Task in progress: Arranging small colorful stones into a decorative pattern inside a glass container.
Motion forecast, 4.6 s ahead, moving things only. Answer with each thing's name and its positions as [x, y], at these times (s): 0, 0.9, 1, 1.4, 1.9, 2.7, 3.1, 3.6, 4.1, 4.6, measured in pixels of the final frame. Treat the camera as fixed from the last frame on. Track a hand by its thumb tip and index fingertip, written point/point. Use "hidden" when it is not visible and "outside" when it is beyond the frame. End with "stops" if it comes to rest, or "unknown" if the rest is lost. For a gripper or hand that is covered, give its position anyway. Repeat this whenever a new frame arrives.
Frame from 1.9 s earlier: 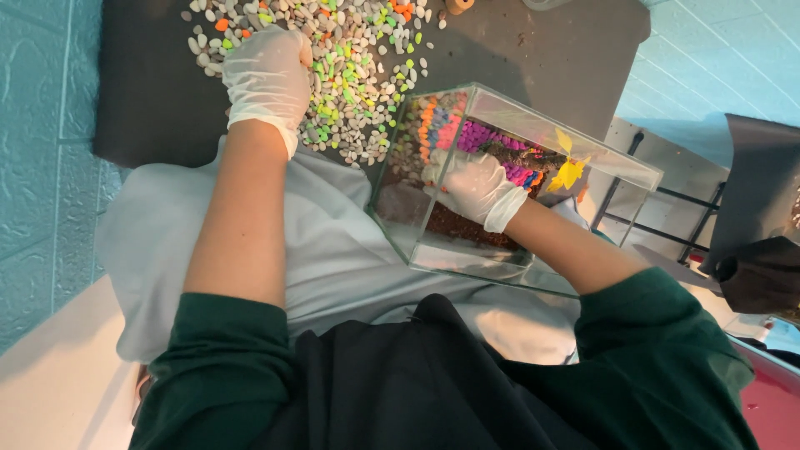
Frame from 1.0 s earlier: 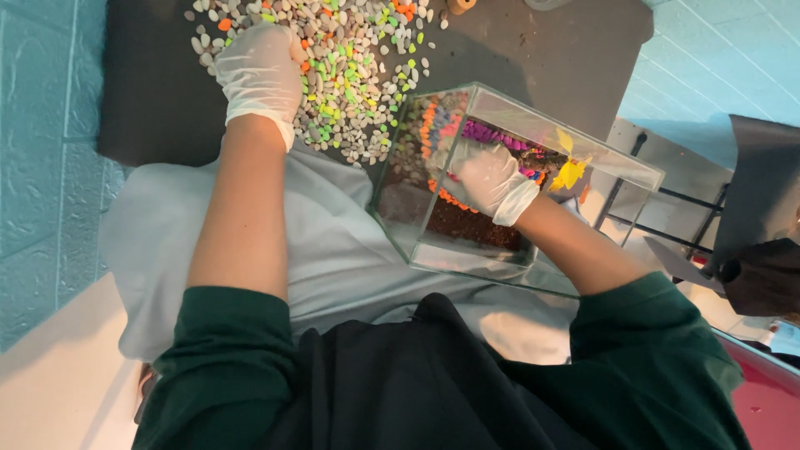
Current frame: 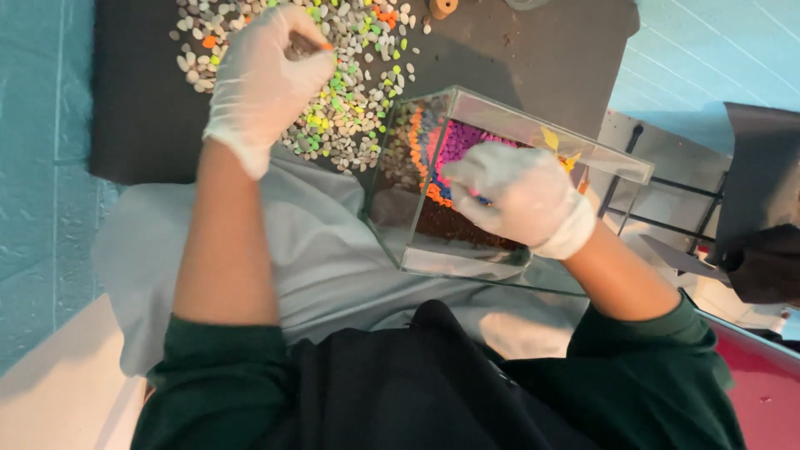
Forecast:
left hand: [324, 60]/[325, 54] [356, 75]/[348, 94] [346, 71]/[339, 88] [340, 50]/[319, 75] [327, 53]/[309, 75] [279, 80]/[296, 76] [301, 87]/[281, 89] [400, 165]/[407, 162] [376, 98]/[355, 117] [344, 51]/[339, 76]
right hand: [455, 184]/[446, 174] [446, 194]/[440, 186] [439, 188]/[422, 174] [429, 186]/[427, 173] [466, 184]/[426, 170] [428, 185]/[422, 175] [456, 196]/[453, 181] [414, 163]/[412, 150] [448, 222]/[443, 216] [418, 170]/[427, 152]

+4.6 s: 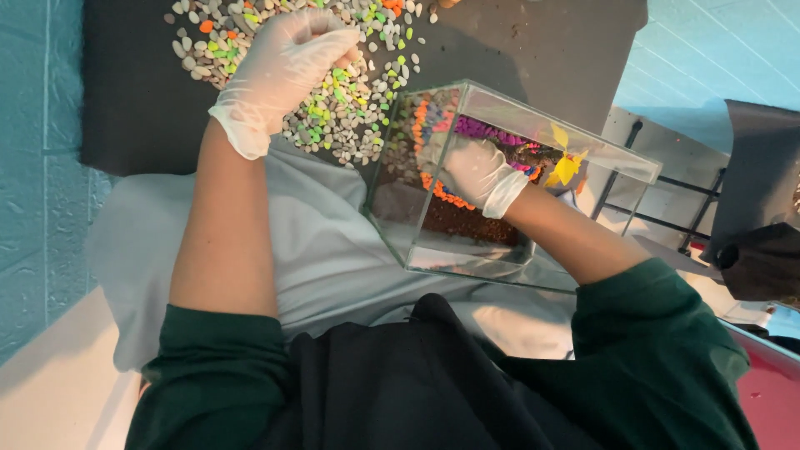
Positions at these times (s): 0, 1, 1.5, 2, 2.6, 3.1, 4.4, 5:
left hand: [351, 38]/[346, 64] [320, 40]/[321, 55] [278, 65]/[297, 67] [292, 66]/[290, 64] [425, 141]/[416, 139] [430, 155]/[426, 148] [376, 57]/[371, 68] [275, 33]/[291, 36]
right hand: [421, 163]/[430, 145] [448, 166]/[420, 144] [423, 165]/[457, 173] [447, 168]/[456, 171] [454, 136]/[455, 137] [444, 150]/[447, 147] [434, 163]/[413, 151] [416, 161]/[427, 128]

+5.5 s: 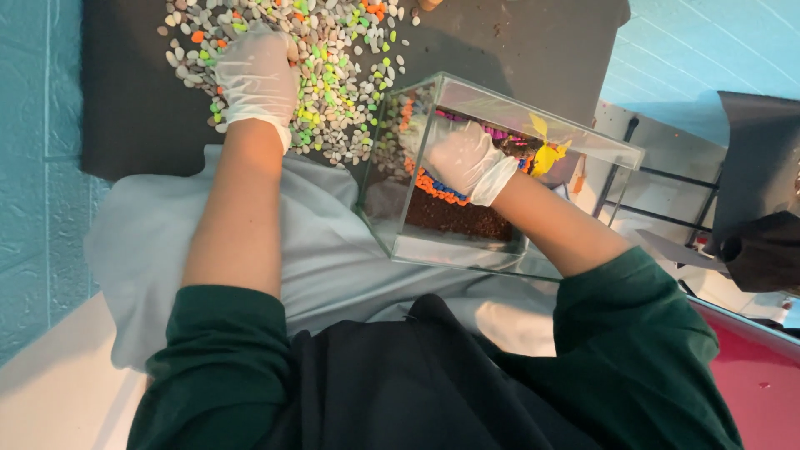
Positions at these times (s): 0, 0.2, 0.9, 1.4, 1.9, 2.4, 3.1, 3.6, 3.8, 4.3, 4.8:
small orange stone: hidden hidden [371, 68] [422, 141] hidden hidden hidden hidden hidden hidden hidden
left hand: [294, 68]/[297, 65] [267, 87]/[281, 74] [368, 74]/[363, 72] [423, 142]/[412, 135] [346, 40]/[335, 54] [347, 36]/[338, 55] [244, 90]/[266, 97] [254, 65]/[272, 71] [274, 71]/[278, 68] [283, 57]/[296, 68] [413, 133]/[408, 136]
right hand: [454, 162]/[456, 168] [453, 160]/[452, 164] [478, 156]/[445, 155] [426, 141]/[427, 144] [438, 148]/[416, 147] [440, 152]/[407, 148] [414, 153]/[428, 146] [414, 157]/[428, 153] [420, 160]/[436, 162] [405, 156]/[409, 146] [426, 135]/[426, 120]

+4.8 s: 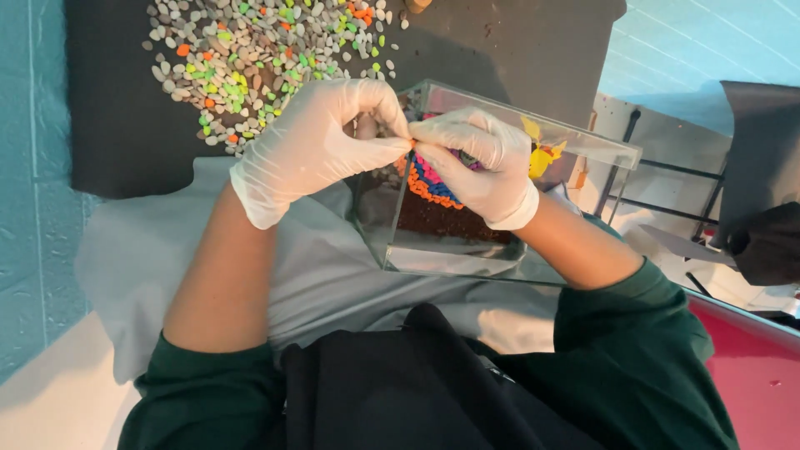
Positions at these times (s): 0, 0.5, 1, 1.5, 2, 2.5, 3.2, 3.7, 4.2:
small orange stone: [412, 143] [417, 215] hidden hidden hidden hidden hidden hidden hidden
small orange stone: [210, 103] [210, 103] hidden hidden hidden hidden hidden hidden [403, 130]
left hand: [405, 144]/[399, 148] [375, 97]/[375, 113] [303, 46]/[307, 59] [301, 50]/[301, 65] [298, 47]/[297, 63] [174, 86]/[190, 106] [196, 119]/[193, 101] [239, 99]/[232, 101] [398, 136]/[392, 132]
right hand: [419, 146]/[418, 130] [424, 213]/[416, 213] [399, 158]/[414, 148] [408, 159]/[423, 157] [402, 156]/[418, 152] [408, 152]/[420, 152] [421, 155]/[433, 156] [420, 184]/[436, 190] [403, 141]/[407, 127]

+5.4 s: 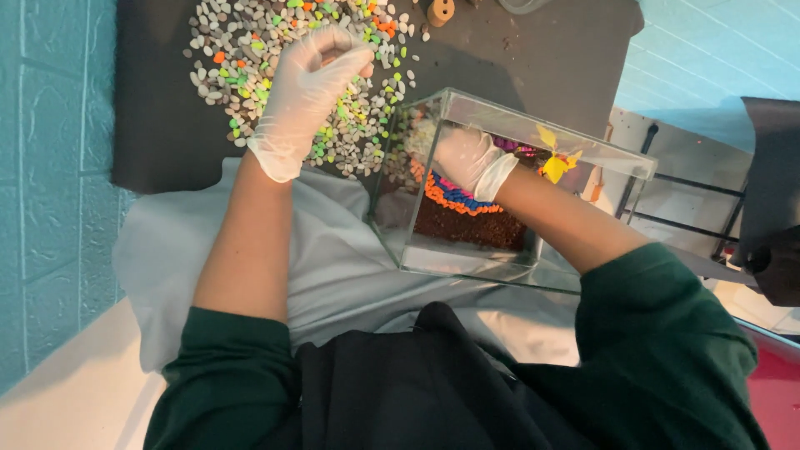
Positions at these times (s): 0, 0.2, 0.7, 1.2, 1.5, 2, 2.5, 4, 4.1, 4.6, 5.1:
round orange stone: [219, 58] [219, 58] [219, 58] [219, 58] [219, 58] [307, 83] [415, 115] hidden hidden hidden hidden
left hand: [368, 54]/[367, 69] [358, 50]/[352, 66] [338, 36]/[344, 45] [193, 60]/[205, 54] [193, 63]/[215, 54] [210, 86]/[192, 46] [410, 115]/[407, 117] [359, 68]/[345, 88] [359, 70]/[344, 88] [359, 68]/[343, 88] [230, 55]/[237, 49]
right hand: [426, 151]/[419, 144] [433, 150]/[419, 148] [445, 151]/[419, 148] [448, 154]/[430, 156] [445, 155]/[424, 151] [458, 182]/[452, 182] [417, 128]/[425, 104] [448, 147]/[438, 153] [450, 156]/[447, 166] [442, 147]/[432, 148] [430, 152]/[449, 167]

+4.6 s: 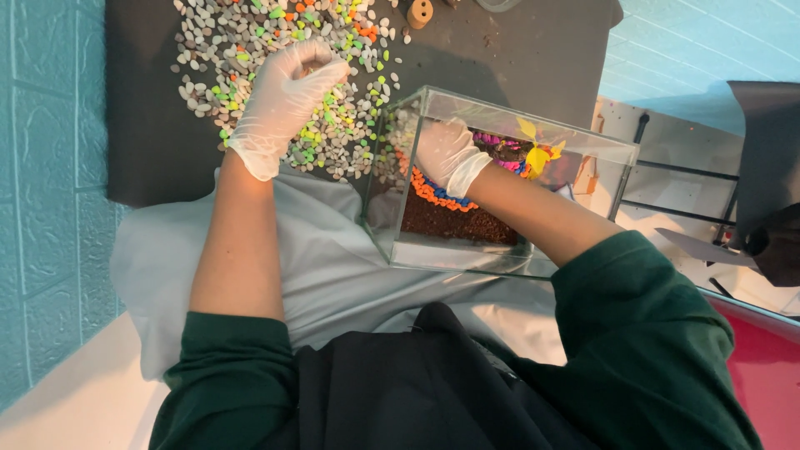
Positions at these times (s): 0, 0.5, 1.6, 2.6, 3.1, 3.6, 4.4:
small orange stone: [248, 150] [248, 150] hidden hidden [455, 175] [465, 173] hidden
left hand: [343, 68]/[328, 88] [220, 64]/[225, 58] [242, 128]/[239, 123] [468, 244]/[462, 235] [457, 230]/[461, 217] [467, 225]/[471, 215] [272, 69]/[281, 79]
right hand: [433, 144]/[423, 145] [421, 149]/[440, 163] [454, 218]/[455, 201] [466, 225]/[465, 218] [469, 228]/[470, 224] [473, 221]/[475, 214] [425, 128]/[430, 142]

